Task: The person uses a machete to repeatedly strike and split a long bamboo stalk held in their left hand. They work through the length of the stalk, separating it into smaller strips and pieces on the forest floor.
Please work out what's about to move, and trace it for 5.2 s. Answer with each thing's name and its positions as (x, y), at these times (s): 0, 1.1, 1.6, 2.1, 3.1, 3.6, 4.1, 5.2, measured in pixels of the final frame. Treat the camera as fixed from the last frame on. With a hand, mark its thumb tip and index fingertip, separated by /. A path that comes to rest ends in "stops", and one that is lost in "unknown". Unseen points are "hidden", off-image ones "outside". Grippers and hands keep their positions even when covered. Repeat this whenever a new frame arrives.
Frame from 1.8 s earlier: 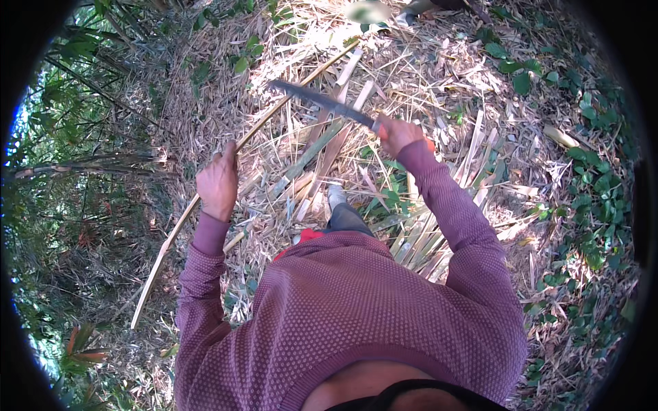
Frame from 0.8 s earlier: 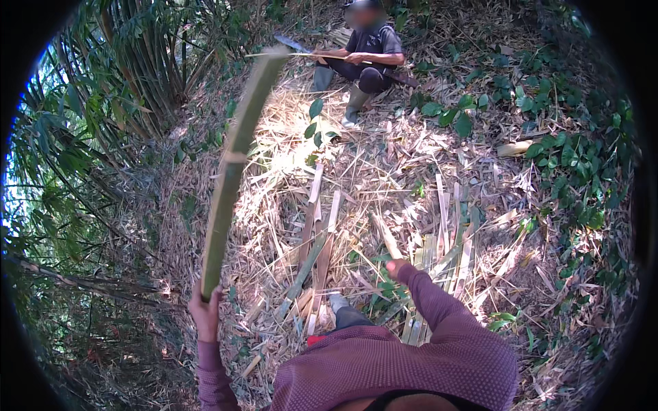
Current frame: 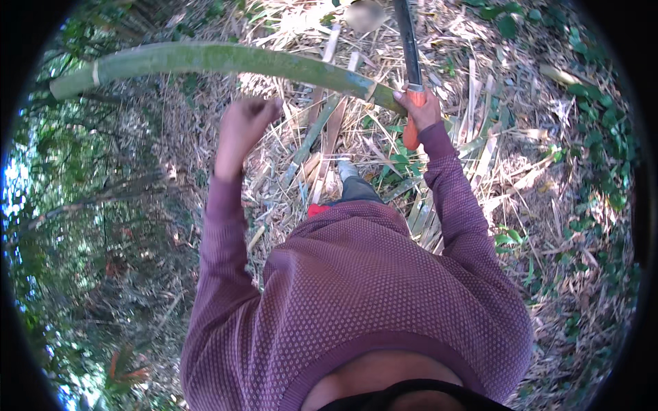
machete with orange handle: (411, 67) (339, 136) (383, 84) (454, 97) (356, 94) (331, 108) (393, 47) (375, 82)
thin green bamboo slat: (242, 59) (288, 151) (280, 161) (278, 185) (289, 174) (287, 164) (290, 158) (273, 188)
left hand: (282, 103)/(270, 104) (296, 158)/(282, 156) (288, 165)/(276, 167) (262, 206)/(265, 205) (293, 175)/(294, 181) (290, 169)/(291, 179) (279, 186)/(281, 193) (255, 233)/(256, 237)
right hand: (395, 95)/(405, 91) (388, 148)/(385, 141) (416, 108)/(417, 101) (454, 103)/(461, 95) (387, 119)/(388, 112) (378, 112)/(377, 103) (413, 83)/(415, 78) (394, 113)/(397, 104)

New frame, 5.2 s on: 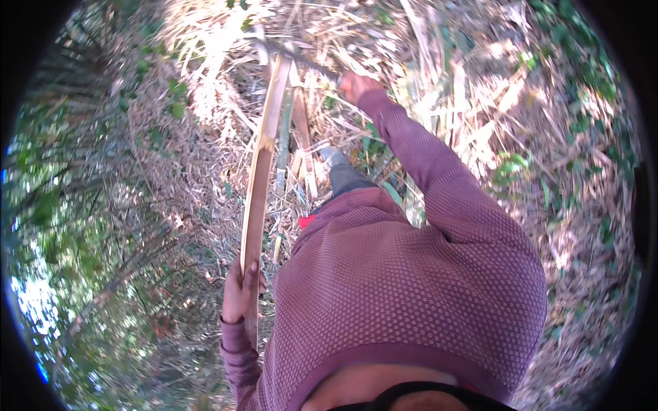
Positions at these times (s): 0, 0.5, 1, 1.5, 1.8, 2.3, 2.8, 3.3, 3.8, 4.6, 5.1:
machete with orange handle: (314, 67) (411, 148) (355, 155) (457, 151) (419, 159) (420, 152) (457, 197) (519, 213) (468, 198) (420, 178) (383, 165)
thin green bamboo slat: (254, 216) (261, 178) (289, 172) (279, 187) (282, 162) (321, 106) (427, 114) (509, 140) (479, 144) stops
left hand: (254, 264)/(257, 265) (249, 195)/(241, 201) (295, 173)/(278, 186) (272, 198)/(248, 203) (292, 171)/(270, 164) (363, 149)/(357, 127) (367, 119)/(373, 99) (319, 153)/(322, 139) (272, 199)/(270, 191) (278, 202)/(277, 200) (286, 157)/(284, 160)
right hand: (346, 89)/(346, 79) (398, 179)/(404, 176) (389, 184)/(390, 175) (446, 164)/(452, 159) (410, 168)/(419, 160) (409, 185)/(416, 178) (433, 211)/(438, 212) (492, 218)/(501, 226) (448, 205)/(454, 209) (404, 207)/(413, 199) (391, 179)/(398, 171)

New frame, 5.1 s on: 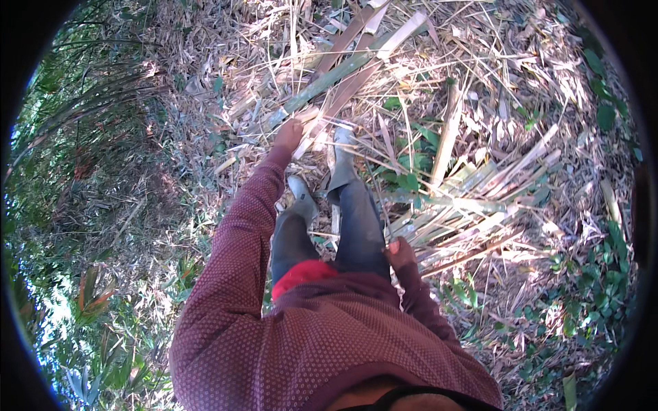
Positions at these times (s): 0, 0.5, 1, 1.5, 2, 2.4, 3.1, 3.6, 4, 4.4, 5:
machete with orange handle: (388, 228) (376, 218) (380, 218) (377, 218) (407, 227) (392, 239) (455, 208) outside outside outside (427, 128)
thick dark green bamboo slat: (327, 80) (351, 64) (348, 65) (298, 22) hidden outside (424, 118) (342, 405) (374, 388) (374, 376) (451, 278)
left hand: (303, 127)/(298, 123) (344, 71)/(338, 64) (338, 84)/(330, 83) (306, 19)/(304, 20) unknown
right hand: (383, 251)/(394, 243) (374, 254)/(387, 249) (376, 250)/(387, 245) (367, 243)/(377, 241) (380, 248)/(385, 250) (366, 258)/(371, 259) (411, 251)/(426, 239) outside/(399, 386) outside (325, 407)/(378, 386) (409, 195)/(433, 173)

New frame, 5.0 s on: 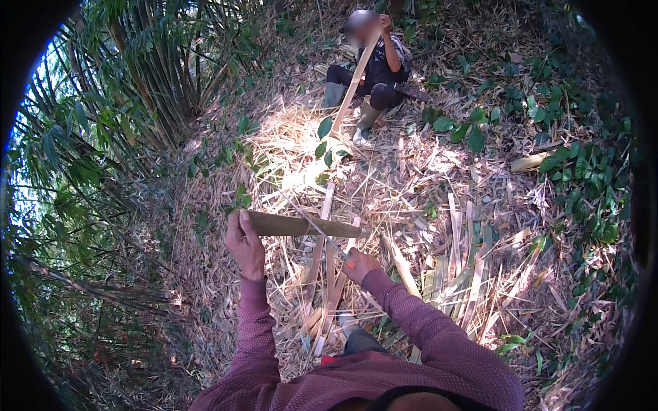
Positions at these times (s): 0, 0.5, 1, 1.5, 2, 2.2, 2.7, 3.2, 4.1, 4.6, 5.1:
machete with orange handle: (327, 239) (325, 243) (301, 247) (359, 256) (355, 246) (344, 255) (342, 252) (348, 247) (373, 255) (365, 228) (352, 224)
thick dark green bamboo slat: (303, 226) (288, 228) (273, 234) (273, 240) (272, 247) (267, 248) (261, 247) (263, 249) (272, 251) (272, 258) (280, 254)
left hand: (239, 215)/(245, 217) (214, 222)/(221, 227) (185, 231)/(189, 234) (182, 237)/(182, 239) (180, 249)/(180, 251) (175, 249)/(176, 250) (159, 236)/(165, 231) (162, 236)/(168, 229) (170, 242)/(173, 239) (161, 251)/(176, 238) (178, 263)/(187, 252)
right hand: (339, 266)/(345, 256) (342, 264)/(348, 256) (337, 266)/(338, 260) (362, 262)/(363, 257) (365, 258)/(367, 255) (365, 266)/(367, 262) (366, 268)/(366, 260) (374, 262)/(373, 255) (377, 265)/(382, 260) (381, 234)/(381, 229) (360, 231)/(367, 230)

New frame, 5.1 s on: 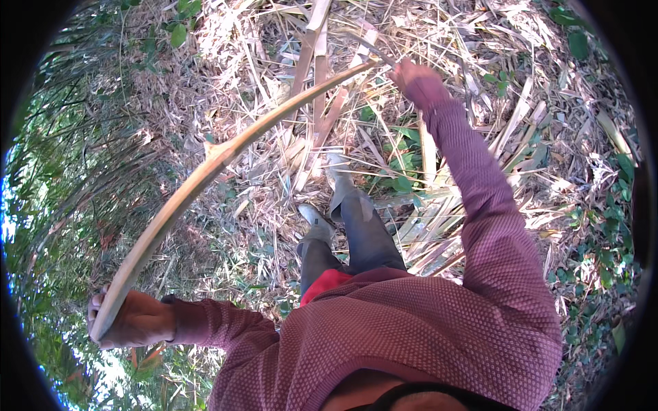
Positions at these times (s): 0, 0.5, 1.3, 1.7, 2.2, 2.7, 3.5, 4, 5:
machete with orange handle: (380, 54) (381, 92) (395, 96) (395, 134) (400, 196) (398, 231) (337, 204) (268, 149) (344, 125)
thick dark green bamboo slat: (228, 150) (207, 112) (204, 107) (204, 133) (216, 289) outside (306, 374) (240, 330) (222, 176)
left hand: (100, 348)/(88, 312) (48, 277)/(46, 250) (55, 238)/(61, 219) (73, 264)/(72, 231) (79, 338)/(78, 344) outside outside/(198, 382) (87, 374)/(108, 321) (54, 260)/(68, 234)
right hand: (392, 73)/(404, 72) (388, 107)/(393, 100) (390, 112)/(397, 111) (386, 157)/(391, 156) (380, 238)/(388, 230) (358, 279)/(375, 256) (328, 256)/(350, 232) (310, 217)/(325, 191) (352, 155)/(357, 141)

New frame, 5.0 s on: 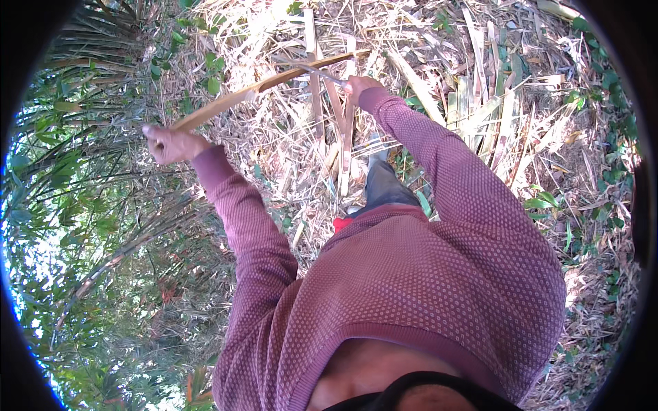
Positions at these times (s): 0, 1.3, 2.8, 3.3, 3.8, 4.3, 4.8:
machete with orange handle: (329, 76) (366, 65) (333, 51) (316, 65) (330, 61) (326, 71) (367, 81)
thick dark green bamboo slat: (257, 88) (241, 87) (272, 40) (277, 39) (282, 35) (290, 37) (275, 41)
left hand: (142, 131)/(156, 127) (126, 134)/(110, 125) (156, 53)/(169, 40) (158, 61)/(168, 49) (160, 58)/(174, 46) (165, 58)/(171, 52) (146, 53)/(150, 50)
right hand: (343, 92)/(343, 85) (376, 82)/(381, 80) (344, 98)/(352, 83) (335, 95)/(338, 83) (347, 96)/(352, 88) (353, 101)/(356, 91) (372, 94)/(375, 87)

